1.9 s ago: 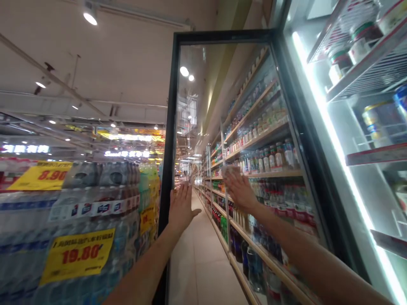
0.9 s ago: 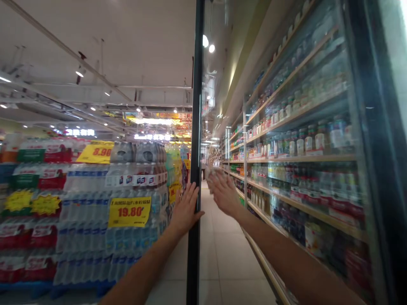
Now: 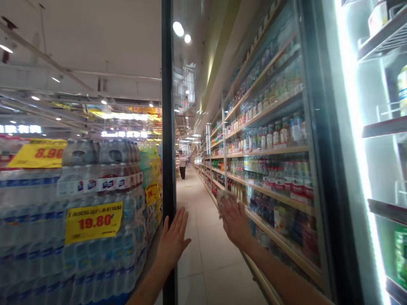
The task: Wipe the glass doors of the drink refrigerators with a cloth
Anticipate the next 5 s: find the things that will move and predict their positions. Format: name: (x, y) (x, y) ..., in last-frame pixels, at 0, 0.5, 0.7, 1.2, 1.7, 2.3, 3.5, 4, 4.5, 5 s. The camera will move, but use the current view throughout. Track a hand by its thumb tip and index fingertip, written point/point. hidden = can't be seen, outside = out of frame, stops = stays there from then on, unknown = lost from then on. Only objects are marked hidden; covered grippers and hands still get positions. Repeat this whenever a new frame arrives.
small whitish cleaning cloth: (226, 201) (270, 198) (242, 212) (259, 215) (281, 213) (316, 217) (296, 188) (315, 181) (274, 178) (257, 178)
left hand: (186, 232)/(189, 213) (202, 226)/(199, 207) (208, 225)/(206, 205) (222, 227)/(223, 207) (227, 230)/(231, 211) (229, 229)/(230, 210) unknown
right hand: (224, 222)/(217, 209) (259, 212)/(259, 197) (243, 227)/(233, 214) (261, 232)/(251, 217) (275, 231)/(270, 215) (298, 226)/(305, 212) (286, 200)/(284, 185) (295, 190)/(299, 177) (273, 192)/(270, 178) (257, 188)/(249, 177)

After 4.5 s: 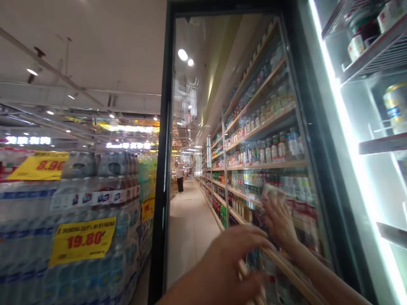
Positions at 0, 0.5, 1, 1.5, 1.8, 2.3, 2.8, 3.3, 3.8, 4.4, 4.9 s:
small whitish cleaning cloth: (272, 196) (254, 196) (272, 180) (245, 168) (246, 160) (174, 180) (192, 175) (264, 149) (308, 151) (231, 133) (174, 190)
right hand: (273, 211)/(268, 196) (255, 207)/(247, 195) (255, 198)/(252, 182) (239, 186)/(236, 172) (230, 178)/(229, 165) (169, 203)/(165, 190) (189, 189)/(182, 178) (246, 158)/(248, 146) (290, 153)/(293, 143) (215, 144)/(215, 134) (180, 204)/(169, 195)

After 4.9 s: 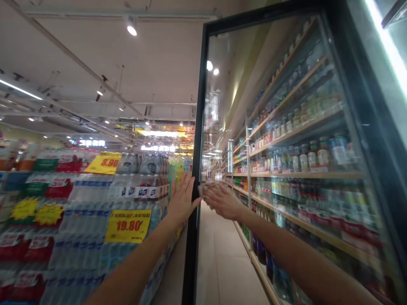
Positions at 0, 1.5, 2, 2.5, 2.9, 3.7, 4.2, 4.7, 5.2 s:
small whitish cleaning cloth: (207, 190) (282, 204) (288, 228) (328, 246) (376, 233) (315, 225) (282, 227) (233, 241) (204, 257)
left hand: (199, 194)/(195, 177) (225, 253)/(228, 233) (251, 257)/(250, 232) (289, 269)/(287, 239) (302, 273)/(298, 243) (265, 257)/(264, 234) (249, 251)/(246, 228) (211, 248)/(208, 228) (189, 265)/(189, 243)
right hand: (212, 204)/(203, 194) (278, 232)/(269, 217) (286, 251)/(275, 233) (329, 271)/(313, 248) (365, 251)/(363, 230) (308, 253)/(300, 233) (280, 251)/(269, 232) (236, 255)/(227, 239) (202, 284)/(195, 263)

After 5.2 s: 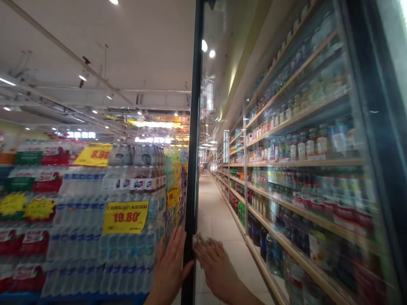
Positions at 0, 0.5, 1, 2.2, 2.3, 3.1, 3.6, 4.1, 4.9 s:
small whitish cleaning cloth: (202, 245) (238, 241) (289, 223) (375, 224) (342, 218) (316, 174) (266, 175) (250, 153) (339, 154)
left hand: (188, 253)/(186, 233) (211, 250)/(210, 229) (230, 249)/(226, 229) (268, 237)/(271, 217) (268, 234)/(270, 214) (254, 210)/(246, 187) (238, 201)/(228, 182) (214, 203)/(208, 184) (236, 181)/(222, 161)
right hand: (201, 270)/(193, 251) (240, 259)/(229, 242) (279, 246)/(276, 227) (342, 233)/(348, 215) (332, 232)/(331, 214) (301, 191)/(299, 177) (271, 181)/(262, 171) (239, 172)/(233, 162) (327, 158)/(326, 146)

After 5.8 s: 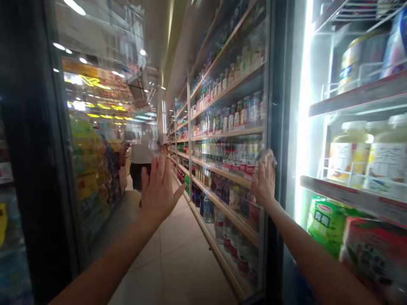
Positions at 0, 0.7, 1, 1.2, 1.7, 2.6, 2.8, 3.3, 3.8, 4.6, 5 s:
small whitish cleaning cloth: (266, 163) (232, 223) (236, 199) (225, 204) (197, 186) (164, 244) (145, 190) (114, 213) (149, 219) (172, 179) (181, 173)
left hand: (184, 184)/(169, 160) (193, 223)/(185, 199) (193, 229)/(185, 205) (191, 239)/(187, 214) (149, 272)/(163, 249) (159, 252)/(170, 237) (149, 222)/(156, 205) (122, 226)/(123, 209) (143, 212)/(149, 194) (161, 177)/(170, 159) (171, 180)/(181, 163)
right hand: (252, 175)/(259, 160) (227, 231)/(223, 217) (227, 218)/(226, 203) (217, 223)/(210, 209) (188, 219)/(179, 206) (200, 205)/(197, 190) (201, 204)/(198, 189) (201, 204)/(198, 190) (200, 206)/(197, 190) (208, 184)/(209, 168) (210, 184)/(210, 169)

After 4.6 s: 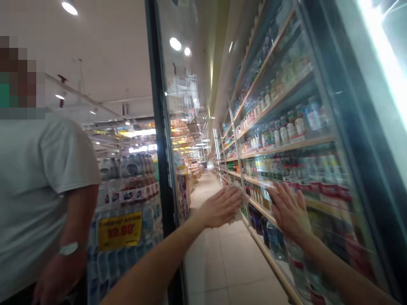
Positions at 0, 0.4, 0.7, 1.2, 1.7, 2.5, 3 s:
small whitish cleaning cloth: (235, 199) (241, 194) (217, 172) (225, 200) (199, 193) (176, 177) (217, 153)
left hand: (225, 197)/(231, 182) (233, 200)/(240, 185) (222, 186)/(222, 169) (223, 207)/(226, 190) (202, 213)/(200, 191) (174, 211)/(171, 204) (173, 211)/(171, 206)
right hand: (269, 205)/(267, 189) (272, 206)/(269, 189) (272, 206)/(270, 190) (249, 196)/(243, 180) (201, 204)/(194, 191) (179, 192)/(172, 179) (214, 167)/(210, 152)

